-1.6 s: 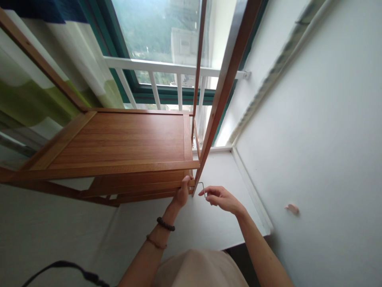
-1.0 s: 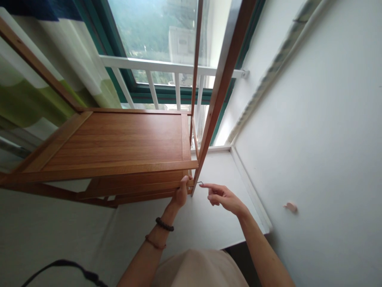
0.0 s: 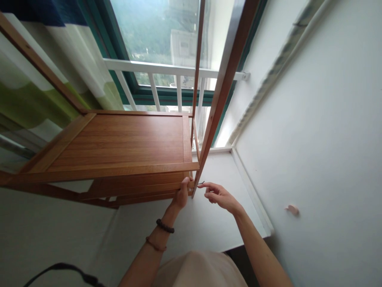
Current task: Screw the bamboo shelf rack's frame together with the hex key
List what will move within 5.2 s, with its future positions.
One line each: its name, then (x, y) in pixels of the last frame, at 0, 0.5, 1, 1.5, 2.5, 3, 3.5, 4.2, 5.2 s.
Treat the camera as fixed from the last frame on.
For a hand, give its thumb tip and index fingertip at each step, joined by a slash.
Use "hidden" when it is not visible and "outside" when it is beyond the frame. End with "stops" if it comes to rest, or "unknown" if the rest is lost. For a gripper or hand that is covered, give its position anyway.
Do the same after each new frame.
L-shaped metal hex key: (202, 183) (202, 180) (202, 187) (201, 181) (201, 178) (203, 181) (203, 192) (201, 188) (209, 215)
right hand: (207, 197)/(199, 187) (205, 192)/(200, 179) (208, 193)/(199, 191) (208, 193)/(200, 183) (212, 192)/(200, 177) (214, 194)/(200, 183) (212, 191)/(201, 186) (202, 195)/(200, 190) (212, 215)/(211, 215)

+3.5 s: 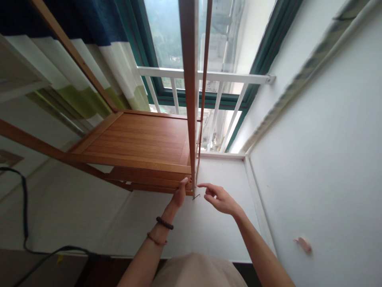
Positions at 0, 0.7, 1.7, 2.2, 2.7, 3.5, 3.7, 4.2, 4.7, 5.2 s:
L-shaped metal hex key: (198, 195) (204, 191) (207, 219) (208, 213) (208, 210) (200, 189) (200, 188) (200, 189) (200, 190) (199, 193)
right hand: (208, 197)/(198, 190) (203, 198)/(202, 193) (209, 220)/(209, 220) (212, 214)/(211, 213) (209, 213)/(208, 213) (202, 193)/(201, 191) (202, 193)/(200, 192) (201, 194)/(201, 192) (201, 195)/(200, 194) (198, 199)/(197, 198)

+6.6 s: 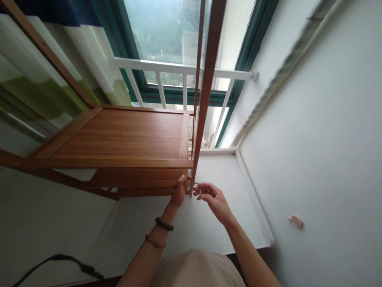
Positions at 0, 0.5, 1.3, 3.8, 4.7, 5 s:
L-shaped metal hex key: (199, 189) (198, 177) (199, 181) (199, 182) (198, 187) (200, 183)
right hand: (201, 194)/(199, 188) (199, 174)/(199, 170) (206, 195)/(197, 182) (202, 194)/(195, 178) (206, 213)/(196, 192) (202, 198)/(196, 177)

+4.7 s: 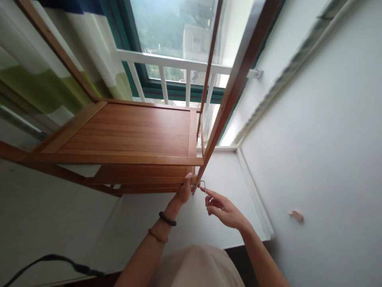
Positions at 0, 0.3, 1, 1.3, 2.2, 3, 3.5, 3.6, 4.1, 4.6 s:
L-shaped metal hex key: (205, 185) (205, 181) (204, 180) (203, 179) (205, 183) (206, 179) (206, 183) (206, 177) stops
left hand: (191, 174)/(200, 186) (191, 174)/(199, 187) (191, 174)/(200, 186) (191, 174)/(201, 184) (191, 174)/(199, 179) stops
right hand: (212, 210)/(203, 189) (208, 195)/(202, 174) (211, 205)/(200, 188) (210, 194)/(208, 176) (211, 195)/(202, 186) (213, 194)/(203, 181) (212, 197)/(203, 186) (212, 192)/(204, 177) (211, 195)/(202, 182) (212, 196)/(204, 182)

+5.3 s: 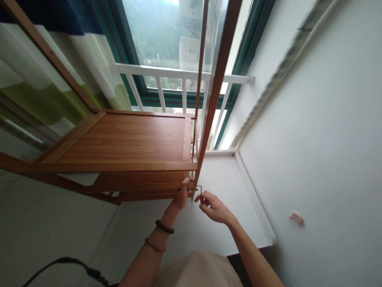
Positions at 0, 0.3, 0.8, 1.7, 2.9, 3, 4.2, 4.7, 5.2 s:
L-shaped metal hex key: (201, 191) (200, 182) (200, 184) (201, 181) (200, 186) (201, 180) (201, 180) (201, 188) (201, 190)
right hand: (204, 204)/(196, 198) (207, 198)/(199, 183) (205, 201)/(197, 184) (207, 202)/(198, 196) (208, 201)/(199, 187) (207, 196)/(199, 180) (206, 202)/(197, 192) (207, 198)/(196, 192) (204, 203)/(196, 197)

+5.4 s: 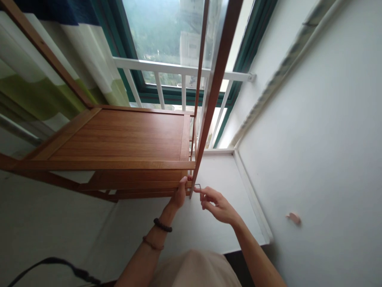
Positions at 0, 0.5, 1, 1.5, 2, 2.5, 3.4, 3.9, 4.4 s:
right hand: (205, 203)/(196, 196) (206, 208)/(197, 200) (204, 207)/(195, 199) (202, 194)/(197, 176) (202, 196)/(195, 186) (199, 190)/(201, 189) (201, 191)/(197, 187) (196, 175)/(196, 176) (198, 192)/(199, 193)

